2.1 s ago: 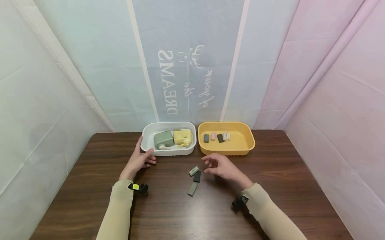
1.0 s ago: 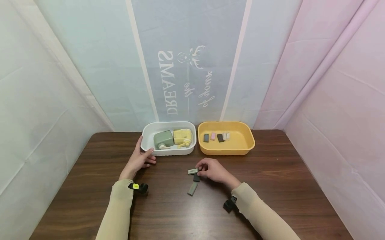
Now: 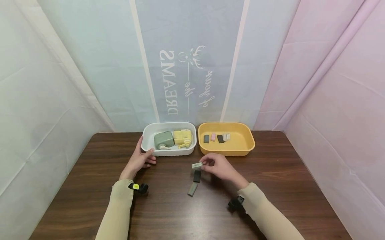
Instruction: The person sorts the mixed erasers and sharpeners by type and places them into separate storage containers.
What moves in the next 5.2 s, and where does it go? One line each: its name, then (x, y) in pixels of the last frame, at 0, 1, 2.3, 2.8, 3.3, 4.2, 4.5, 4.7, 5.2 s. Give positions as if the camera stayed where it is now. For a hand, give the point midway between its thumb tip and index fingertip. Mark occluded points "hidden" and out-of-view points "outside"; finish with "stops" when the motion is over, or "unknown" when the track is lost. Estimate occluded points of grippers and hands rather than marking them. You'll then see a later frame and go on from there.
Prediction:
light green eraser with printed label: (197, 165) (213, 140) (217, 123) (217, 132) (218, 136) stops
right hand: (204, 167) (222, 143) (224, 124) (224, 133) (225, 135) (220, 130) (215, 140) (214, 148) (207, 166)

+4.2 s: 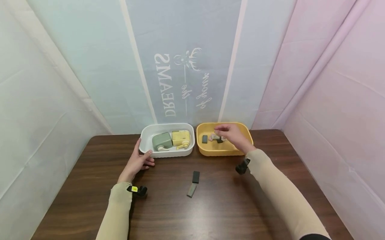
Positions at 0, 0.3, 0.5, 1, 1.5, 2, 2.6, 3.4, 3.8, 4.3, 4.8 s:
black rectangular eraser: (196, 177) (196, 177) (196, 177) (196, 177) (196, 177) (196, 177) (196, 177) (198, 174) (200, 170) (203, 163) (206, 154)
right hand: (218, 131) (213, 142) (212, 150) (206, 168) (203, 174) (200, 178) (199, 180) (202, 176) (204, 172) (207, 165) (210, 156)

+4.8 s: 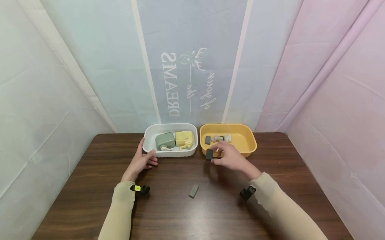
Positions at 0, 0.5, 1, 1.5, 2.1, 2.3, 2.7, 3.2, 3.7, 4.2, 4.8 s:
black rectangular eraser: (209, 154) (217, 145) (220, 137) (221, 129) (222, 129) (225, 132) (226, 139) stops
right hand: (214, 156) (221, 147) (224, 138) (225, 129) (226, 131) (229, 133) (230, 140) (231, 138) (231, 134) (224, 140) (209, 161)

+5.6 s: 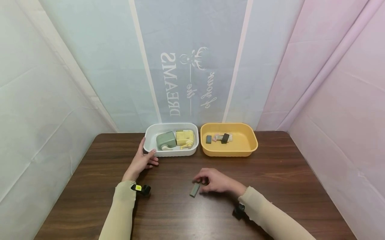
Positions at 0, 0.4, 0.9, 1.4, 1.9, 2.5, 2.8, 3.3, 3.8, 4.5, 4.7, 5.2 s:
gray-green rectangular eraser: (195, 190) (194, 191) (194, 190) (194, 189) (195, 188) (197, 181) (200, 176) (204, 170) (208, 163) (214, 151) (215, 148) (220, 141)
right hand: (199, 188) (200, 190) (198, 190) (199, 190) (199, 189) (202, 183) (205, 178) (209, 171) (213, 164) (219, 153) (221, 150) (226, 142)

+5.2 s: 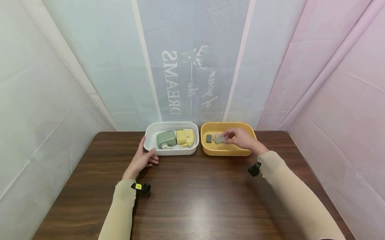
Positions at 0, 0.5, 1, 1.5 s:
gray-green rectangular eraser: (220, 140) (221, 132) (220, 136) (221, 139)
right hand: (226, 141) (227, 132) stops

